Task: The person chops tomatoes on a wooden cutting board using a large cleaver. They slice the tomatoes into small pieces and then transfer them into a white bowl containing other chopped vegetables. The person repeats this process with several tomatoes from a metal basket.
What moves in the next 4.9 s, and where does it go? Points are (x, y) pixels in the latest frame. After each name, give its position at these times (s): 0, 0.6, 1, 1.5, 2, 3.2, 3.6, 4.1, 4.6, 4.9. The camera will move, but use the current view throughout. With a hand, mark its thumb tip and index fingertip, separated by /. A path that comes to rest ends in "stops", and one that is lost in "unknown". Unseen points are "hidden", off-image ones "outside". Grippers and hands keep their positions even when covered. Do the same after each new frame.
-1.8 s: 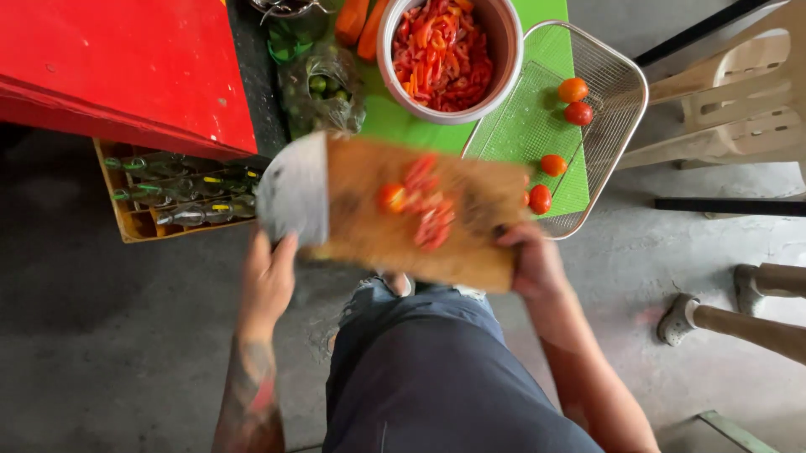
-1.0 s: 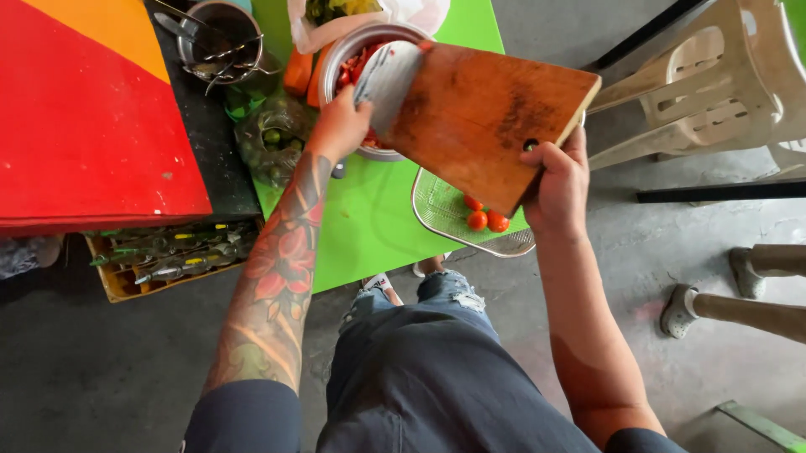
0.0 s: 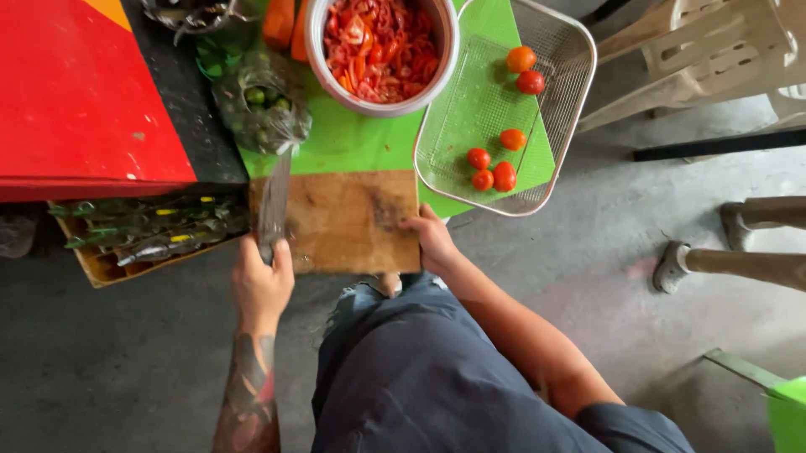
wooden cutting board: (336, 223) (328, 196) stops
large steel cleaver: (273, 204) (313, 226) (326, 189) (316, 197) (323, 215) (339, 210) (347, 203) (354, 184) (362, 200) (364, 196)
orange-red tomato: (520, 59) (520, 59) (517, 57) (394, 156) (346, 192) (338, 184) (338, 186) (338, 187) (345, 189) (347, 189)
left hand: (280, 244)/(263, 241) (336, 275)/(302, 250) (350, 235)/(316, 218) (326, 230)/(317, 236) (325, 249)/(318, 249) (329, 256)/(324, 249) (341, 245)/(336, 236) (345, 226)/(341, 218) (353, 236)/(350, 228) (353, 232)/(350, 227)
right hand: (403, 228)/(406, 213) (455, 195)/(453, 166) (512, 70)/(515, 41) (402, 166)/(403, 144) (345, 201)/(343, 183) (358, 203)/(354, 188) (360, 201)/(359, 189) (362, 204)/(364, 195) (371, 204)/(368, 196) (376, 203)/(371, 196)

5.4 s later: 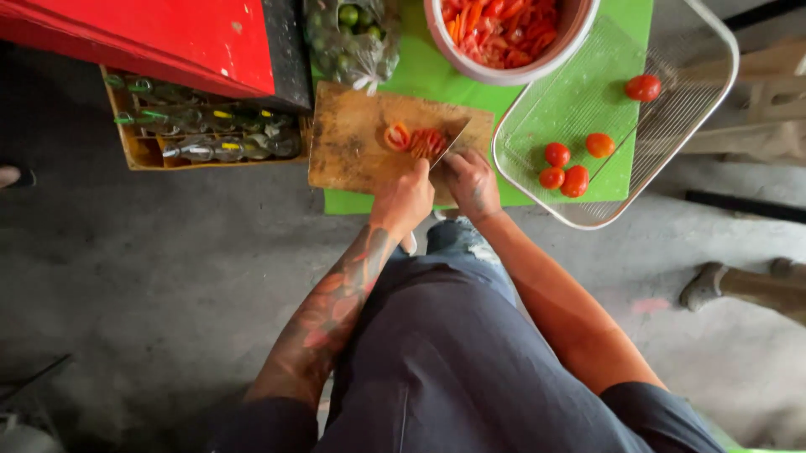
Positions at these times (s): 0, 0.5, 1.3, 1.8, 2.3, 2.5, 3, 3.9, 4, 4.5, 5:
wooden cutting board: (399, 143) (399, 143) (399, 143) (399, 143) (399, 143) (399, 143) (399, 143) (399, 143) (399, 143) (403, 145) (392, 177)
large steel cleaver: (447, 143) (352, 153) (401, 161) (425, 146) (426, 162) (432, 141) (434, 154) (421, 151) (418, 172) (352, 159) (310, 155)
orange-red tomato: (418, 140) (394, 133) (411, 139) (409, 138) (407, 140) (411, 139) (410, 137) (413, 130) (414, 139) (414, 139) (406, 167)
left hand: (424, 178)/(421, 173) (356, 196)/(347, 196) (391, 196)/(384, 194) (405, 192)/(400, 181) (409, 200)/(407, 189) (412, 186)/(411, 178) (415, 200)/(412, 190) (409, 195)/(404, 187) (407, 204)/(402, 195) (339, 190)/(330, 179) (299, 187)/(296, 185)
right hand: (447, 163)/(443, 156) (396, 144)/(392, 120) (417, 165)/(438, 134) (425, 161)/(439, 146) (430, 162)/(438, 148) (429, 164)/(440, 149) (437, 166)/(442, 156) (435, 161)/(435, 157) (439, 162)/(439, 160) (460, 190)/(486, 178) (444, 215)/(458, 199)

